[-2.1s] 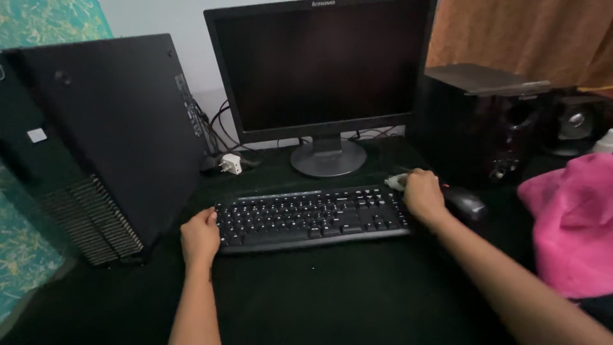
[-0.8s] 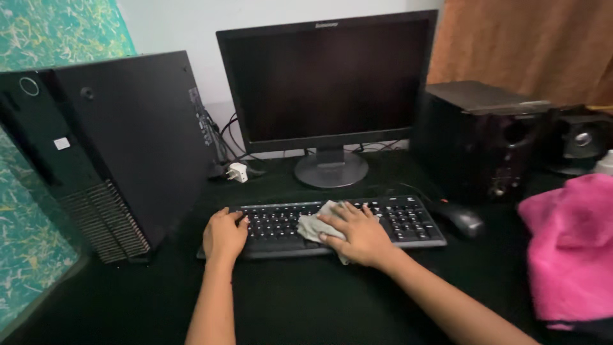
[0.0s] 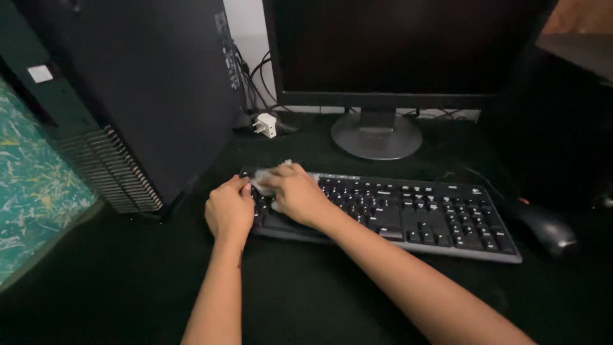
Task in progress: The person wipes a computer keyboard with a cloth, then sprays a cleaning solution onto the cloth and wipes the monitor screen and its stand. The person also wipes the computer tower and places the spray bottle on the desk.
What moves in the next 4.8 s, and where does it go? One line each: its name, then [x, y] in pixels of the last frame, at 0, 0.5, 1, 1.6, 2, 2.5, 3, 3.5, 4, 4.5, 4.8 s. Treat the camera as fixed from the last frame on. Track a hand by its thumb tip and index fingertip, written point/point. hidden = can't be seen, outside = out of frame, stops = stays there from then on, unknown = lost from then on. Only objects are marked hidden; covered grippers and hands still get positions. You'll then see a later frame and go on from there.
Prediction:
grey cleaning cloth: [269, 182] [358, 201] [362, 189] [268, 197] [433, 196] [405, 201] [407, 198] [410, 208] [412, 203] [458, 167] [453, 203]
left hand: [245, 189]/[244, 182] [236, 187]/[230, 180] [238, 184]/[235, 181] [248, 187]/[250, 172] [291, 187]/[287, 175] [382, 188]/[381, 170] stops
right hand: [279, 202]/[262, 181] [364, 203]/[351, 192] [353, 210]/[357, 179] [274, 216]/[264, 203] [448, 221]/[423, 197] [432, 221]/[403, 200] [428, 220]/[403, 198] [436, 223]/[409, 203] [438, 235]/[408, 206] [472, 182]/[459, 165] [470, 224]/[452, 204]

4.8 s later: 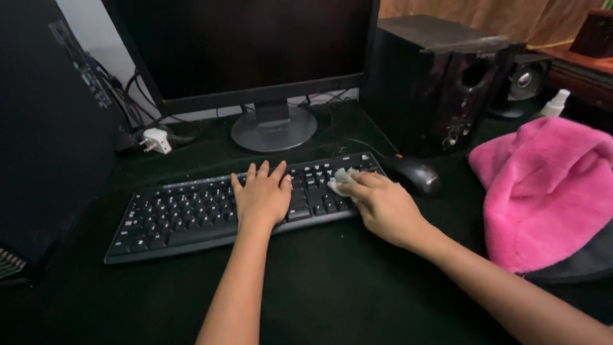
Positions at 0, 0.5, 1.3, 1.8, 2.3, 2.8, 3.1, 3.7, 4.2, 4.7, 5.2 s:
grey cleaning cloth: [343, 180] [420, 160] [330, 133] [309, 140] [287, 138] [316, 127] [309, 139] [309, 113] [313, 129] [328, 122] [335, 127]
black computer mouse: [416, 175] hidden hidden hidden hidden [326, 167] hidden hidden hidden hidden [336, 168]
left hand: [286, 180]/[280, 164] [304, 172]/[297, 157] [319, 140]/[343, 130] [314, 153]/[328, 130] [326, 160]/[316, 131] [300, 140]/[320, 134] [274, 144]/[303, 135] [291, 149]/[302, 131] [287, 137]/[312, 128] [308, 139]/[334, 129] [304, 146]/[331, 140]
right hand: [359, 194]/[342, 181] [414, 165]/[412, 144] [332, 151]/[326, 130] [305, 162]/[305, 135] [275, 165]/[276, 146] [312, 134]/[314, 122] [302, 151]/[305, 132] [305, 150]/[308, 126] [305, 162]/[307, 133] [322, 133]/[327, 110] [337, 132]/[339, 116]

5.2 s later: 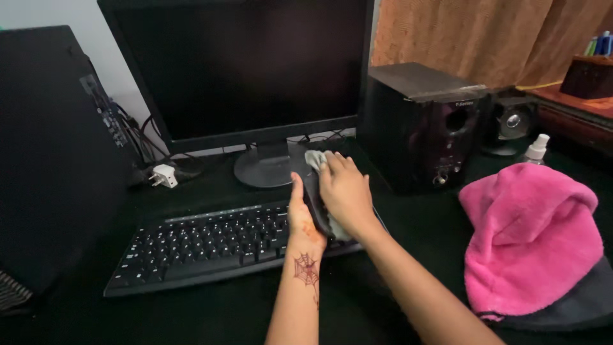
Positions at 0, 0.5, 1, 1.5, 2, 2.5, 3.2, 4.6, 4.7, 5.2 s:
grey cleaning cloth: [318, 163] [297, 160] [312, 164] [273, 183] [310, 154] [286, 173] [358, 168] [359, 176] stops
black computer mouse: [317, 203] [277, 194] [288, 194] [299, 193] [310, 193] [321, 180] [337, 162] hidden hidden hidden
left hand: [291, 179]/[319, 173] [245, 183]/[279, 170] [297, 174]/[317, 170] [272, 183]/[304, 162] [295, 174]/[309, 170] [279, 180]/[306, 162] [321, 180]/[334, 177] [339, 199]/[330, 185] [340, 201]/[330, 184] [350, 207]/[333, 188]
right hand: [319, 168]/[322, 152] [289, 176]/[294, 159] [310, 180]/[307, 167] [274, 190]/[270, 173] [311, 149]/[311, 147] [282, 182]/[288, 164] [335, 189]/[369, 162] [361, 186]/[357, 170] [361, 187]/[357, 170] [369, 193]/[360, 171]

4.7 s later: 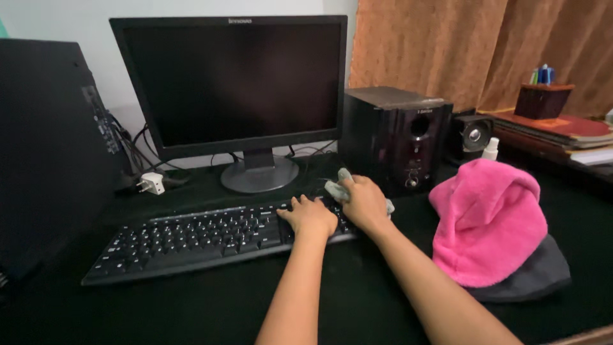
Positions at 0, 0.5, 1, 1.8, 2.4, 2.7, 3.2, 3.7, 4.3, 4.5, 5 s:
grey cleaning cloth: [341, 188] [342, 189] [350, 195] [238, 184] [232, 193] [232, 187] [226, 189] [206, 186] [208, 184] [238, 190] [271, 182]
left hand: [324, 212]/[315, 197] [334, 216]/[317, 199] [327, 221]/[318, 203] [243, 221]/[232, 208] [240, 222]/[230, 212] [239, 212]/[229, 211] [206, 176]/[201, 178] [193, 185]/[193, 186] [201, 190]/[200, 190] [201, 189]/[198, 187] [207, 184]/[207, 181]
right hand: [344, 196]/[340, 180] [351, 201]/[342, 180] [350, 210]/[347, 184] [219, 195]/[232, 177] [232, 206]/[231, 197] [240, 196]/[237, 187] [219, 209]/[213, 200] [207, 209]/[199, 203] [198, 202]/[199, 192] [241, 205]/[234, 195] [261, 188]/[270, 175]

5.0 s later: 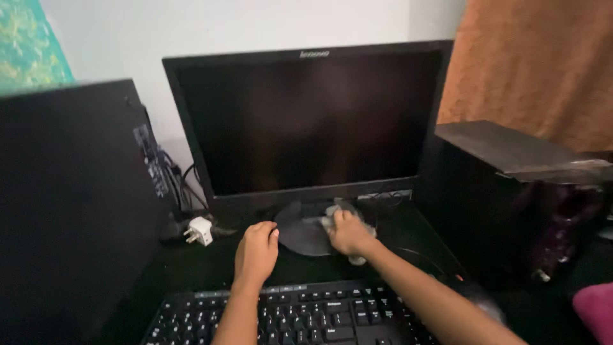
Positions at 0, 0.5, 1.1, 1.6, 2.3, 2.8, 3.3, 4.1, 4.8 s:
grey cleaning cloth: [339, 223] [401, 206] [510, 193] [494, 182] [366, 225] [269, 183] [264, 181] [294, 198] [302, 219]
clear spray bottle with white nozzle: outside outside outside outside [369, 178] [363, 202] [352, 207] [368, 199] [364, 211]
left hand: [276, 230]/[274, 224] [380, 168]/[386, 170] [493, 158]/[507, 150] [470, 153]/[475, 143] [378, 220]/[354, 191] [257, 184]/[246, 155] [253, 169]/[247, 155] [256, 173]/[281, 167] [270, 175]/[294, 174]
right hand: [329, 231]/[337, 214] [425, 150]/[416, 136] outside outside [358, 105]/[362, 120] [342, 152]/[333, 171] [345, 139]/[327, 184] [320, 156]/[338, 183] [302, 181]/[325, 195]

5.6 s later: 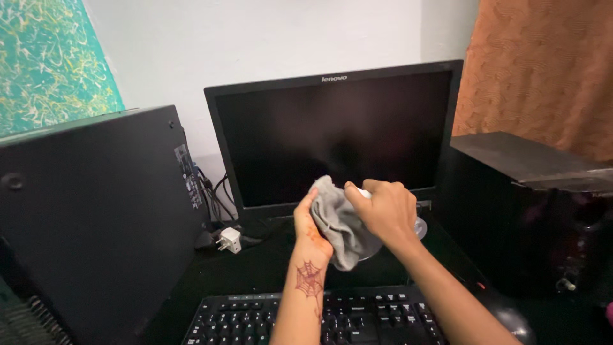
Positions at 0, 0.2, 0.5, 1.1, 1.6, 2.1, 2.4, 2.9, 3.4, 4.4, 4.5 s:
grey cleaning cloth: [340, 223] [337, 228] [339, 226] [342, 229] [348, 232] [338, 231] [339, 230] [349, 244] [367, 234] [416, 137] [404, 108]
clear spray bottle with white nozzle: [397, 215] [387, 214] [415, 214] [410, 208] [408, 210] [400, 214] [421, 210] [421, 219] [457, 233] [463, 210] [463, 210]
left hand: [313, 188]/[329, 184] [316, 191]/[330, 188] [310, 191]/[327, 186] [320, 189]/[335, 188] [334, 190]/[347, 192] [323, 191]/[336, 191] [323, 192]/[335, 192] [336, 198]/[350, 196] [349, 194]/[361, 198] [268, 133]/[242, 113] [265, 113]/[242, 94]
right hand: [345, 187]/[362, 202] [335, 193]/[353, 200] [357, 186]/[378, 201] [357, 190]/[371, 196] [355, 190]/[371, 198] [347, 194]/[366, 205] [366, 185]/[382, 197] [363, 189]/[378, 198] [458, 181]/[443, 200] [400, 128]/[418, 119] [385, 121]/[412, 101]

